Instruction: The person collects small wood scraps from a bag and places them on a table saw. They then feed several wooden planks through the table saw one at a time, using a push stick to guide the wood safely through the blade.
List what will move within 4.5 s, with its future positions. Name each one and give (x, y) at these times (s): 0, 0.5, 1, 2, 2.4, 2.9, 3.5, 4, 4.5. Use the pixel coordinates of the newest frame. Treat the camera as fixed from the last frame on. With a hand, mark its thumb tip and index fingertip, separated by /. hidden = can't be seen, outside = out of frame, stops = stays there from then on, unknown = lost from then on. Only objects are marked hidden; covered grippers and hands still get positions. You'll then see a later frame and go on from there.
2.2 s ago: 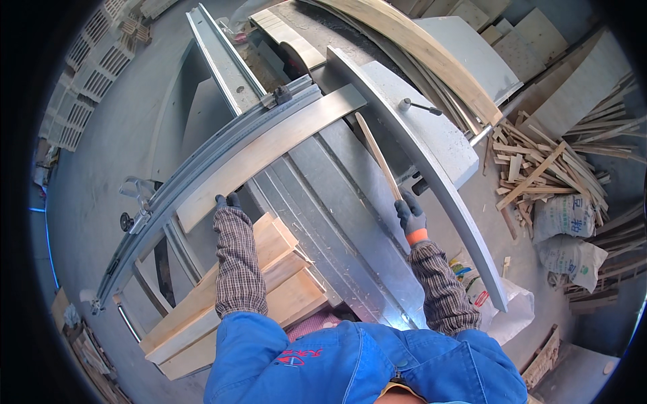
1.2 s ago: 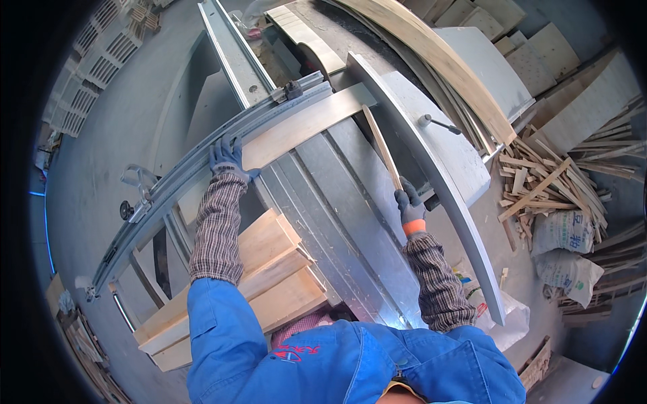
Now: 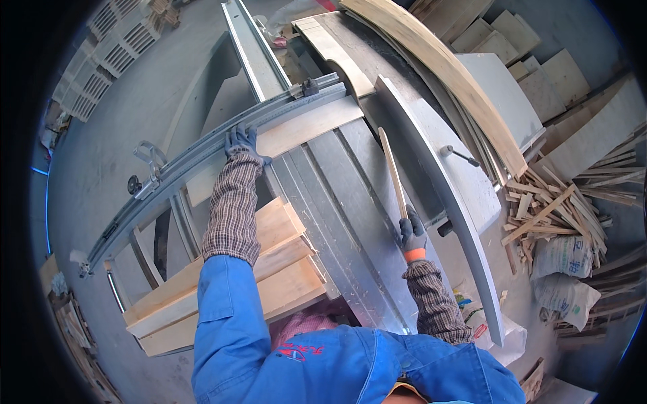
pale wooden plank: (278, 139) (281, 160) (286, 166) (304, 153) (308, 155) (309, 152) (291, 130) (280, 131) (292, 146)
narrow wooden push stick: (394, 176) (405, 199) (409, 194) (405, 187) (407, 182) (406, 177) (389, 150) (388, 153) (402, 187)
metal sliding saw table with crosscut fence: (204, 147) (211, 167) (218, 175) (222, 171) (222, 171) (223, 167) (208, 142) (203, 141) (213, 156)
left hand: (269, 160)/(251, 127) (238, 197)/(238, 201) (226, 213)/(231, 214) (246, 193)/(249, 195) (273, 193)/(253, 177) (286, 184)/(279, 154) (273, 159)/(267, 132) (271, 153)/(264, 127) (284, 168)/(271, 139)
right hand: (402, 220)/(406, 208) (415, 246)/(418, 232) (418, 241)/(421, 228) (416, 233)/(419, 220) (416, 224)/(419, 212) (416, 217)/(421, 205) (402, 188)/(406, 176) (399, 195)/(403, 184) (413, 234)/(416, 221)

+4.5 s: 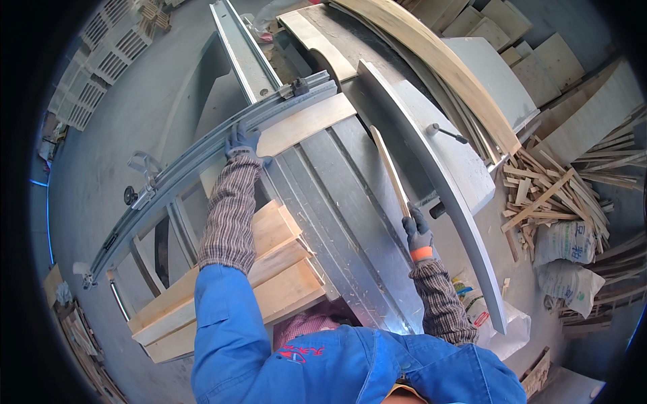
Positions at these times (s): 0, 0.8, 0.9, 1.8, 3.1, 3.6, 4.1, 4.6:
pale wooden plank: (278, 136) (283, 145) (294, 146) (316, 133) (279, 112) (290, 126) (296, 144) (320, 129)
narrow wooden push stick: (391, 172) (398, 175) (401, 178) (396, 160) (373, 131) (389, 171) (399, 184) (398, 174)
metal sliding saw table with crosscut fence: (200, 150) (208, 165) (208, 165) (215, 166) (191, 134) (199, 148) (207, 164) (213, 166)
left hand: (270, 158)/(257, 131) (215, 196)/(213, 199) (216, 193)/(217, 194) (289, 166)/(275, 129) (272, 132)/(259, 102) (281, 148)/(266, 117) (260, 181)/(238, 163) (281, 170)/(268, 153)
right hand: (405, 219)/(408, 207) (412, 225)/(416, 210) (414, 224)/(418, 210) (409, 202)/(412, 189) (386, 174)/(390, 163) (402, 219)/(406, 206) (411, 232)/(415, 217) (412, 218)/(415, 204)

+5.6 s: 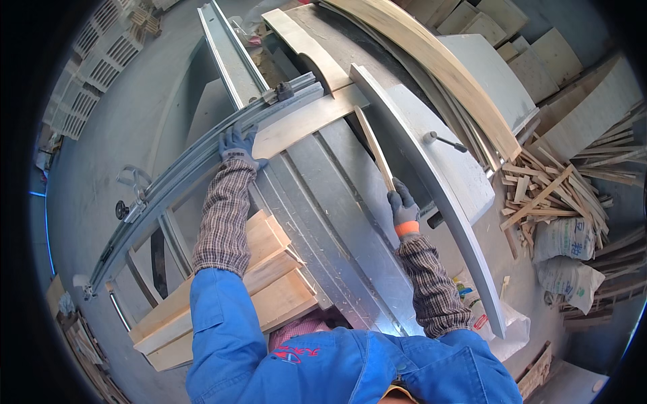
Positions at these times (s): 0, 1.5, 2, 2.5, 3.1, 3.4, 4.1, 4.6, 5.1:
pale wooden plank: (297, 125) (297, 143) (320, 137) (326, 133) (309, 118) (293, 111) (296, 115) (304, 136) (330, 133)
narrow wooden push stick: (376, 149) (394, 191) (392, 180) (390, 169) (375, 149) (365, 135) (374, 162) (389, 187) (393, 181)
metal sliding saw table with crosscut fence: (194, 160) (197, 176) (204, 182) (207, 178) (197, 158) (187, 147) (186, 152) (198, 176) (210, 178)
left hand: (263, 162)/(253, 125) (269, 182)/(258, 158) (294, 173)/(290, 158) (298, 167)/(280, 135) (286, 146)/(272, 115) (277, 135)/(264, 105) (282, 140)/(268, 108) (284, 170)/(267, 149) (308, 168)/(300, 153)
right hand: (391, 193)/(394, 181) (408, 239)/(411, 225) (408, 227)/(412, 212) (406, 216)/(408, 202) (390, 195)/(393, 183) (380, 178)/(382, 167) (388, 213)/(390, 201) (404, 237)/(406, 222) (408, 230)/(410, 216)

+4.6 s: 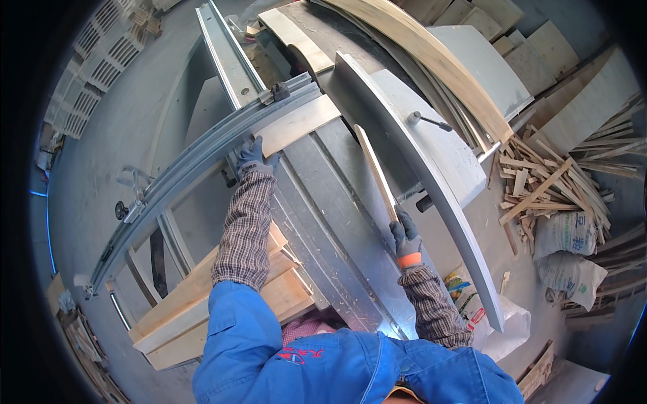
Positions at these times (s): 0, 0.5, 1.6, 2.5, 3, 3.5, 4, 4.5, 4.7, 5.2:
pale wooden plank: (295, 124) (322, 122) (319, 103) (296, 104) (298, 114) (321, 121) (336, 103) (334, 98) (331, 95) (312, 92)
narrow wooden push stick: (378, 173) (382, 166) (372, 138) (372, 148) (379, 167) (379, 180) (378, 149) (374, 143) (370, 138) (358, 120)
metal sliding saw table with crosscut fence: (193, 162) (204, 164) (197, 148) (187, 137) (188, 146) (197, 155) (201, 156) (201, 151) (199, 147) (194, 138)
left hand: (275, 157)/(260, 137) (299, 156)/(293, 142) (297, 129)/(292, 119) (282, 114)/(280, 112) (283, 137)/(276, 129) (309, 144)/(299, 133) (325, 124)/(317, 115) (323, 120)/(315, 111) (320, 116)/(312, 109) (313, 106)/(306, 100)
right hand: (393, 224)/(396, 209) (398, 217)/(401, 203) (387, 182)/(390, 171) (387, 194)/(390, 182) (394, 214)/(397, 202) (396, 231)/(398, 215) (393, 195)/(395, 182) (389, 190)/(392, 176) (387, 183)/(389, 170) (375, 158)/(378, 148)

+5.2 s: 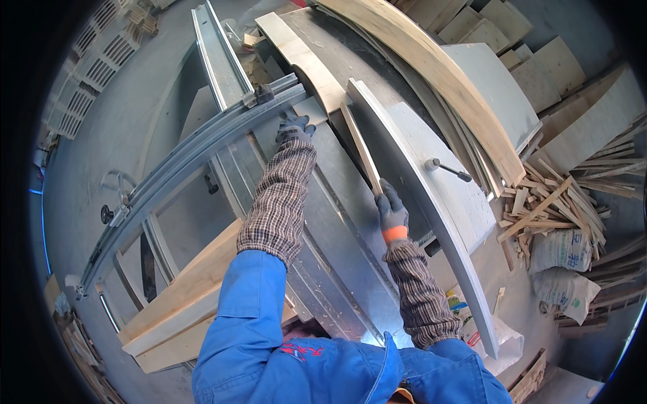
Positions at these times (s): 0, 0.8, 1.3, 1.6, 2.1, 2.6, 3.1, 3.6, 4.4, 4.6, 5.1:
pale wooden plank: (310, 111) (303, 121) (319, 138) (416, 262) (488, 357) hidden hidden hidden hidden hidden hidden
narrow wooden push stick: (363, 150) (393, 216) (394, 259) (405, 280) (405, 280) (405, 280) (394, 262) (400, 254) (383, 254) (379, 279) hidden
long light wooden plank: hidden hidden hidden hidden hidden hidden (192, 318) (198, 314) (190, 260) (219, 269) (244, 292)
left hand: (312, 128)/(304, 119) (304, 138)/(282, 121) (322, 155)/(300, 139) (394, 275)/(412, 250) (421, 309)/(445, 291) (230, 266)/(212, 239) (203, 314)/(183, 282) (198, 311)/(189, 299) (180, 254)/(184, 248) (241, 236)/(244, 228) (309, 270)/(312, 255)
right hand: (380, 197)/(384, 184) (406, 271)/(411, 254) (402, 311)/(416, 296) (437, 296)/(428, 286) (486, 365)/(484, 359) (429, 328)/(431, 322) (390, 311)/(405, 298) (400, 303)/(418, 290) (374, 287)/(385, 272) (349, 299)/(355, 284) (347, 298)/(341, 286)

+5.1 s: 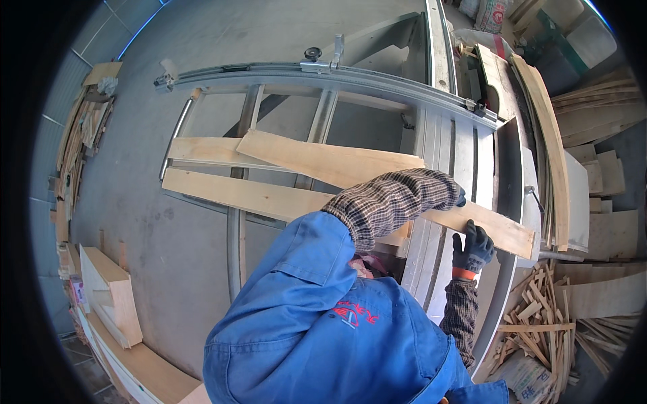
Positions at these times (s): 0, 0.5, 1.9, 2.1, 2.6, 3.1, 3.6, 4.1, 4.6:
narrow wooden push stick: hidden hidden (473, 253) (471, 255) (469, 256) (490, 226) (497, 198) (496, 188) (499, 186)
long light wooden plank: (389, 188) (382, 175) (419, 127) (411, 120) (417, 115) (423, 113) (421, 114) (414, 112) (422, 113)
metal sliding saw table with crosscut fence: (339, 77) (339, 77) (339, 77) (339, 77) (339, 77) (339, 77) (353, 85) stops
left hand: (455, 202)/(455, 199) (456, 204)/(455, 191) (423, 150)/(437, 122) (427, 144)/(440, 118) (428, 137)/(442, 115) (436, 133)/(450, 108) (435, 134)/(447, 111) stops
right hand: (458, 237)/(471, 221) (463, 213)/(466, 211) (457, 289)/(474, 290) (448, 295)/(462, 296) (445, 295)/(454, 302) (470, 266)/(473, 264) (490, 228)/(484, 226) (486, 220)/(489, 216) (490, 217)/(491, 215)

